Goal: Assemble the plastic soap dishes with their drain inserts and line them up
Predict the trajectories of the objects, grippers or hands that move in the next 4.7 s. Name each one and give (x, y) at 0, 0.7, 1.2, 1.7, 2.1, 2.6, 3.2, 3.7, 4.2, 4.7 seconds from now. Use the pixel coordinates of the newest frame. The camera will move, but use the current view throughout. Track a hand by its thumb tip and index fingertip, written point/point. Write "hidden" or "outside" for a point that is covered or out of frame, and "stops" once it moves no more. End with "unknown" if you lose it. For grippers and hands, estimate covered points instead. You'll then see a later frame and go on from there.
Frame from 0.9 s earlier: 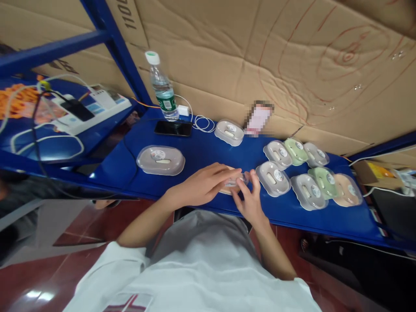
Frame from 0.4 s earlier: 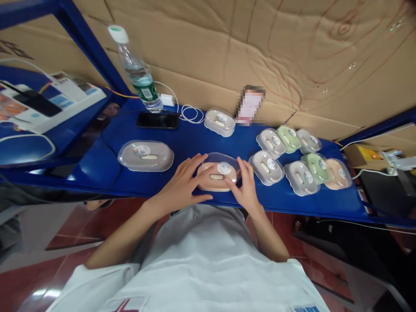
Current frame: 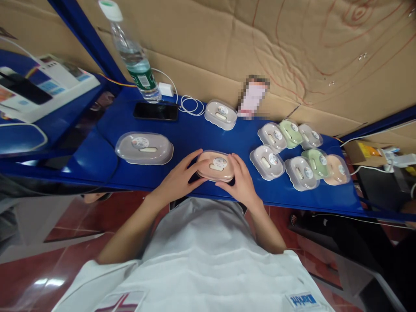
peach soap dish with clear lid: (216, 166) (217, 167) (191, 124) (191, 124) (191, 124) (191, 124) (191, 124) (191, 124) (191, 124) (196, 122)
clear soap dish lid with sticker: (144, 146) (144, 146) (144, 146) (159, 149) (203, 173) (200, 170) (166, 148) stops
gray slotted drain insert: (145, 151) (145, 151) (145, 151) (161, 155) (204, 178) (202, 177) (213, 173) (223, 163) (225, 155) (225, 154)
left hand: (205, 179)/(210, 161) (204, 178)/(210, 161) (188, 175)/(192, 161) (164, 159)/(158, 147) (204, 189)/(208, 176) (199, 178)/(202, 167) (170, 163)/(173, 153) (211, 191)/(217, 179) (213, 192)/(222, 182) (197, 134)/(197, 111)
right hand: (217, 183)/(228, 155) (221, 184)/(217, 166) (224, 187)/(223, 184) (218, 185)/(213, 177) (225, 180)/(221, 174) (219, 188)/(215, 175) (217, 190)/(220, 186) (229, 178)/(228, 174) (235, 170)/(232, 162) (220, 185)/(216, 177)

